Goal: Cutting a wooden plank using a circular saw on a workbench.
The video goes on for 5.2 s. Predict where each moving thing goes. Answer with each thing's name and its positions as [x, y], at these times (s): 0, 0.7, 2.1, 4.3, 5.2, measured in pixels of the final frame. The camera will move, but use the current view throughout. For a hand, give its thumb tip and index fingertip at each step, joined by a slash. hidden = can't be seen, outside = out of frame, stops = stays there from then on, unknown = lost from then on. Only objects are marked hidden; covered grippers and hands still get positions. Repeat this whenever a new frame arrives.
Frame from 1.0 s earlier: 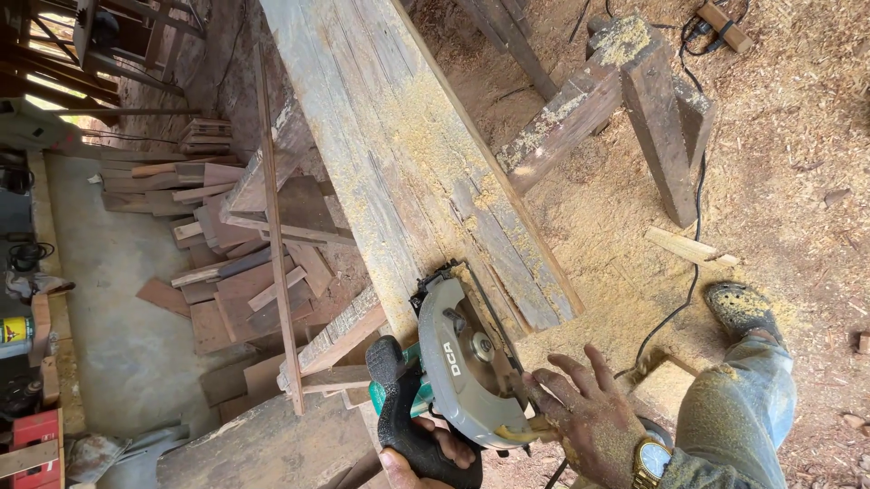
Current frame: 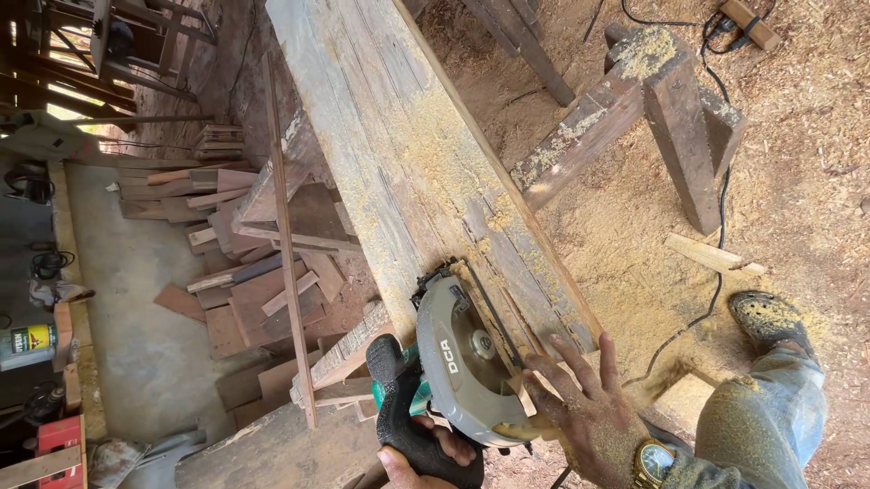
grey and teal circular saw: [446, 361] [438, 350] [431, 336] [414, 297] [401, 286]
left hand: [377, 458]/[425, 421] [368, 444]/[415, 407] [354, 424]/[404, 390] [338, 376]/[389, 351] [330, 353]/[379, 332]
right hand: [546, 419]/[525, 380] [528, 412]/[516, 367] [511, 366]/[502, 327] unknown

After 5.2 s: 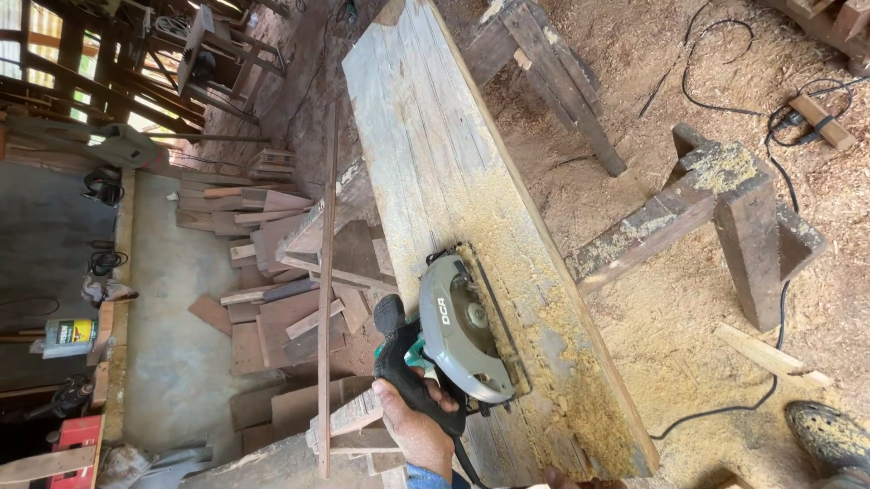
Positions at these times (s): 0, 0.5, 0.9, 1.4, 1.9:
grey and teal circular saw: [446, 330] [432, 343] [431, 368] [430, 362] [429, 349]
left hand: [372, 389]/[420, 374] [386, 384]/[427, 371] [398, 383]/[430, 378] [392, 391]/[429, 381] [385, 385]/[424, 376]

